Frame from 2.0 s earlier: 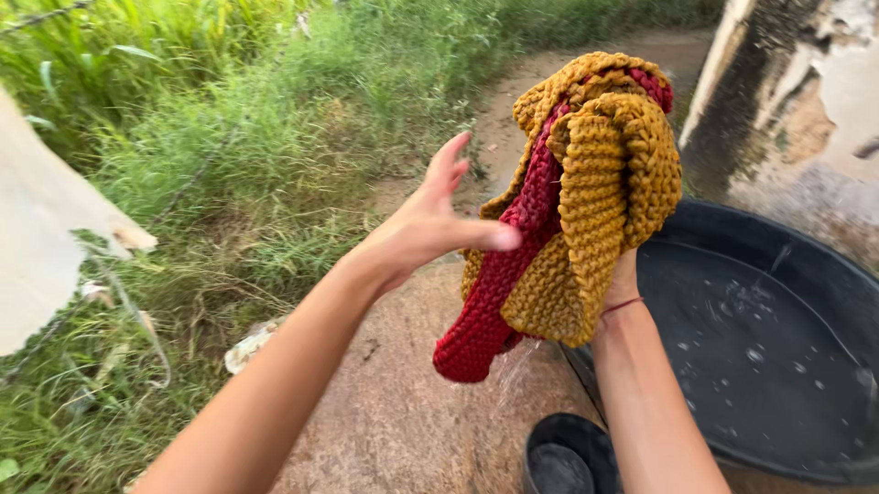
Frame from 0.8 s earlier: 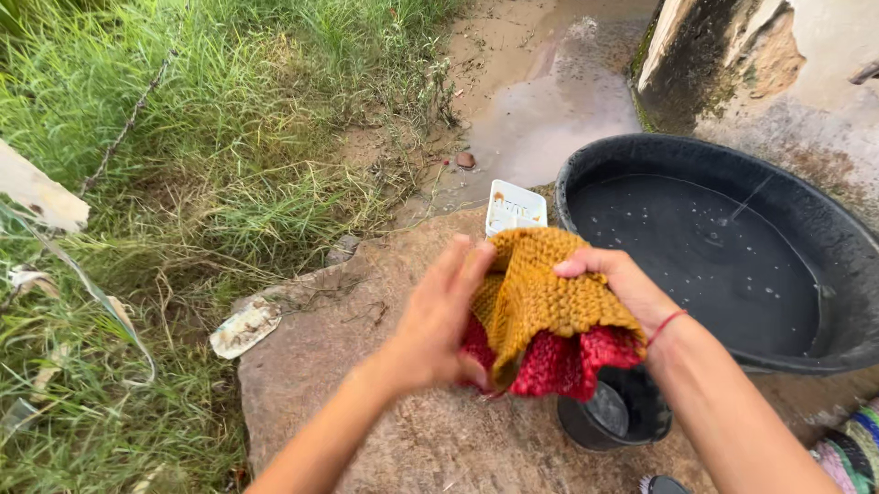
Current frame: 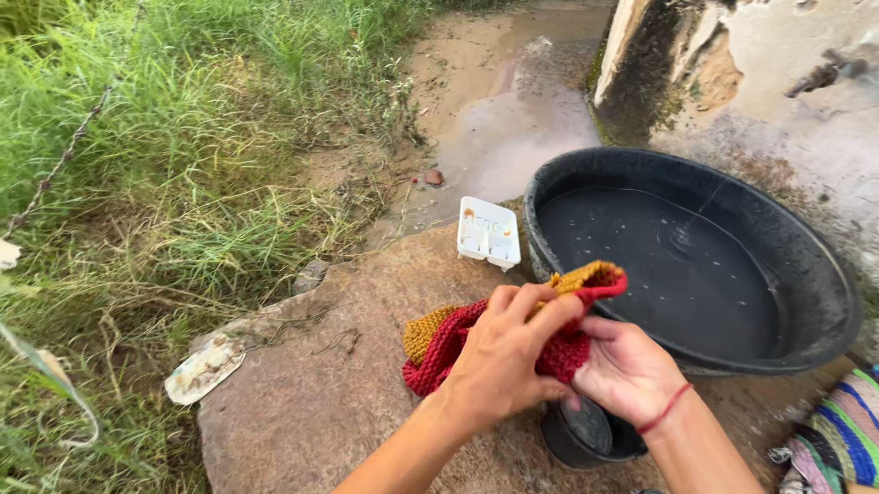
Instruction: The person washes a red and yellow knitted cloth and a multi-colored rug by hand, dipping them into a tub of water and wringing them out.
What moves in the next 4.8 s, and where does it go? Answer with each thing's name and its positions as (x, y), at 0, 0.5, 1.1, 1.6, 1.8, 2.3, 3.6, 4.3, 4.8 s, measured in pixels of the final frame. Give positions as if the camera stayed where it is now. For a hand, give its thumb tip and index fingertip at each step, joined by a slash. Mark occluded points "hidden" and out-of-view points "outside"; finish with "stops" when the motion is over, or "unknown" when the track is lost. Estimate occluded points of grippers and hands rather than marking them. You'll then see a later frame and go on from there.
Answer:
red and yellow knitted cloth: (529, 336) (522, 345) (511, 364) (540, 374) (535, 393) (527, 397) (516, 390) (548, 305) (545, 311)
left hand: (574, 414)/(590, 310) (570, 330)/(544, 304) (577, 268)/(535, 229) (502, 295)/(580, 201) (561, 353)/(632, 277) (561, 273)/(544, 264) (552, 253)/(527, 260) (571, 386)/(438, 224) (558, 380)/(566, 293)
right hand: (579, 313)/(553, 302) (531, 376)/(564, 310) (511, 349)/(517, 287) (578, 352)/(502, 341) (572, 359)/(492, 373) (526, 333)/(509, 317) (493, 324)/(482, 301) (556, 246)/(562, 218) (592, 281)/(540, 203)

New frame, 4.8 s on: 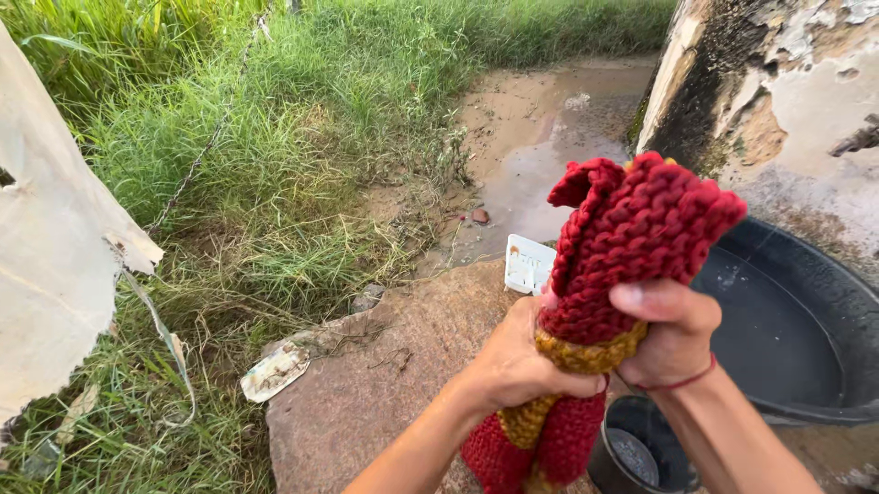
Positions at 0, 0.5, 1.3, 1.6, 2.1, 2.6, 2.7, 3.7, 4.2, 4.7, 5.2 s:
red and yellow knitted cloth: (591, 322) (551, 301) (564, 286) (586, 319) (575, 306) (520, 299) (504, 303) (528, 296) (491, 284) (493, 278) (561, 294)
left hand: (601, 386)/(609, 312) (579, 362)/(589, 286) (561, 350)/(518, 257) (545, 446)/(512, 284) (557, 426)/(551, 370) (528, 350)/(531, 300) (526, 328)/(529, 283) (535, 412)/(517, 323) (516, 366)/(506, 297) (515, 337)/(514, 291) (528, 335)/(527, 279)
right hand: (634, 293)/(589, 227) (556, 336)/(522, 294) (518, 366)/(514, 317) (542, 352)/(535, 285) (545, 343)/(530, 304) (518, 442)/(486, 335) (483, 437)/(474, 356) (507, 327)/(489, 276) (493, 335)/(462, 276) (505, 406)/(491, 398) (489, 408)/(469, 390)

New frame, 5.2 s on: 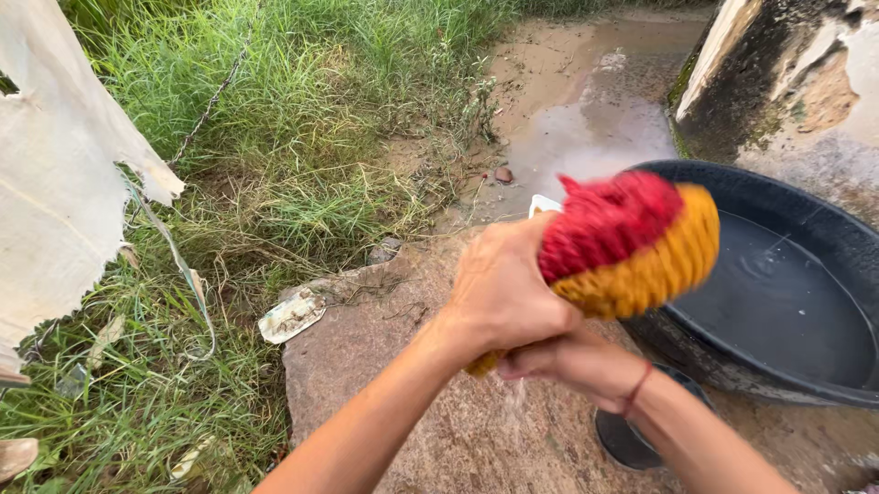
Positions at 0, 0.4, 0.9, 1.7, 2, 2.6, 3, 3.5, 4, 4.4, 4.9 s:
red and yellow knitted cloth: (604, 261) (562, 308) (580, 334) (527, 354) (519, 362) (577, 355) (569, 355) (592, 354) (568, 369) (562, 374) (542, 367)
left hand: (567, 300)/(570, 242) (536, 288)/(568, 246) (575, 289)/(617, 204) (539, 261)/(523, 248) (525, 258)/(498, 241) (503, 178)/(517, 194) (468, 253)/(619, 201) (601, 233)/(598, 236) (595, 230)/(574, 227) (590, 227)/(569, 218) (579, 207)/(547, 192)
right hand: (514, 373)/(494, 354) (687, 372)/(619, 341) (642, 352)/(530, 319) (538, 381)/(494, 385) (504, 354)/(496, 331) (584, 350)/(524, 328) (629, 384)/(511, 347) (637, 343)/(534, 352) (541, 321)/(518, 334) (526, 294)/(520, 298) (526, 279)/(533, 289)

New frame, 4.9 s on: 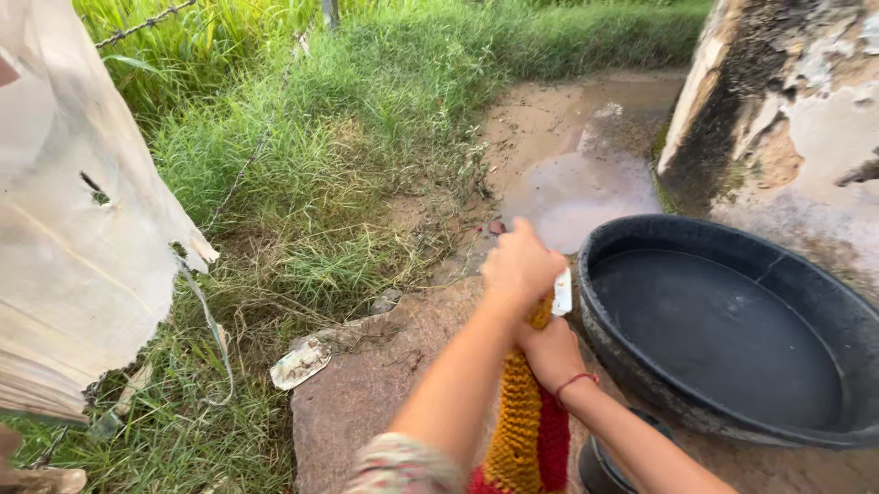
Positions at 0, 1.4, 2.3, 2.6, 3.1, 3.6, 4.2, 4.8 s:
red and yellow knitted cloth: (529, 398) (611, 260) (598, 255) (549, 279) (562, 280) (542, 283) (598, 316) (585, 294)
left hand: (553, 252)/(526, 238) (605, 366)/(604, 308) (608, 400)/(636, 340) (584, 305)/(600, 281) (602, 259)/(587, 246) (578, 246)/(556, 250) (504, 217)/(568, 230) (638, 277)/(624, 279)
right hand: (511, 316)/(520, 325) (618, 249)/(568, 227) (672, 229)/(551, 204) (567, 354)/(519, 351) (537, 370)/(526, 311) (511, 342)/(534, 287) (635, 309)/(548, 280) (596, 359)/(551, 358)

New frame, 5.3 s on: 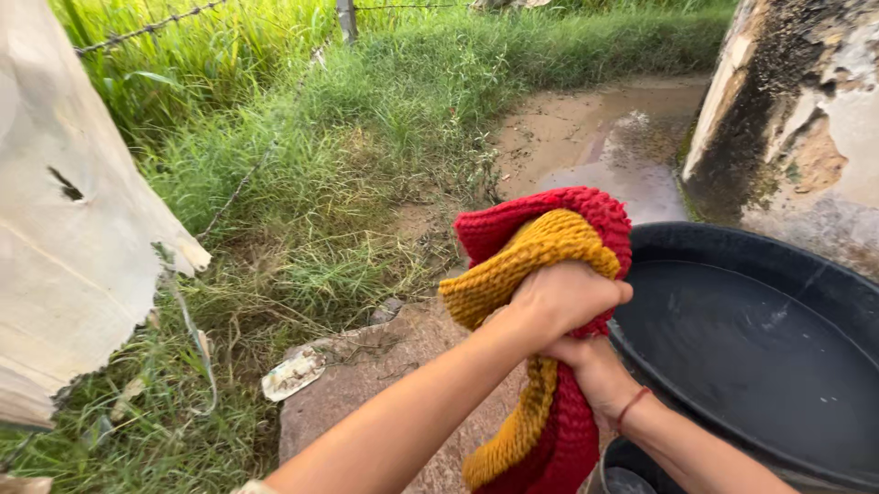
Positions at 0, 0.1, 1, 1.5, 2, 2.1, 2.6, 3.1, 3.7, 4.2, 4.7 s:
red and yellow knitted cloth: (556, 316) (552, 315) (645, 263) (677, 257) (667, 295) (660, 290) (616, 283) (536, 305) (500, 325) (496, 312) (503, 330)
left hand: (627, 292)/(594, 299) (634, 278)/(599, 280) (604, 280)/(532, 205) (647, 329)/(652, 280) (657, 383)/(670, 339) (659, 381)/(671, 333) (628, 345)/(621, 254) (568, 308)/(557, 271) (520, 299)/(510, 289) (526, 287)/(514, 277) (522, 281)/(516, 280)
right hand: (540, 339)/(527, 324) (546, 319)/(537, 299) (637, 188)/(638, 181) (690, 210)/(659, 169) (701, 256)/(648, 167) (703, 248)/(639, 155) (636, 211)/(570, 190) (575, 408)/(524, 370) (506, 405)/(500, 355) (513, 406)/(488, 371) (507, 404)/(483, 374)

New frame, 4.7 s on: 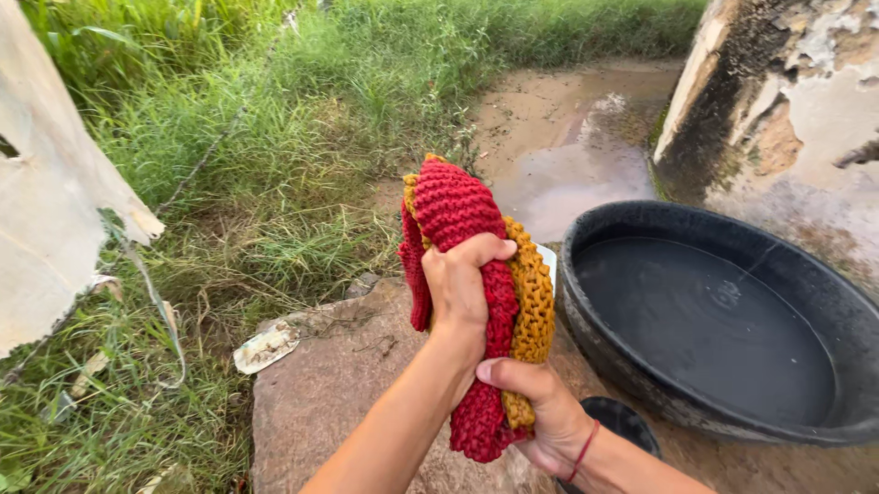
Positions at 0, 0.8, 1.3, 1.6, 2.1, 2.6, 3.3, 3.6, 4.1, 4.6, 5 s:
red and yellow knitted cloth: (481, 299) (567, 215) (581, 214) (575, 256) (529, 234) (507, 215) (534, 312) (530, 332) (550, 320) (585, 321) (553, 307)
left hand: (501, 250)/(494, 250) (524, 249)/(541, 247) (539, 163)/(471, 130) (515, 202)/(548, 139) (502, 193)/(527, 149) (500, 197)/(512, 149) (546, 343)/(548, 300) (548, 381)/(550, 343) (575, 329)/(587, 302) (581, 294)/(571, 292) (583, 281)/(588, 260)
right hand: (484, 371)/(461, 344) (626, 93)/(602, 96) (712, 145)/(547, 198) (726, 292)/(619, 341) (643, 328)/(604, 244) (617, 256)/(632, 185) (594, 211)/(596, 156) (553, 226)/(571, 183) (563, 221)/(561, 219) (541, 239)/(520, 250) (574, 219)/(553, 208)

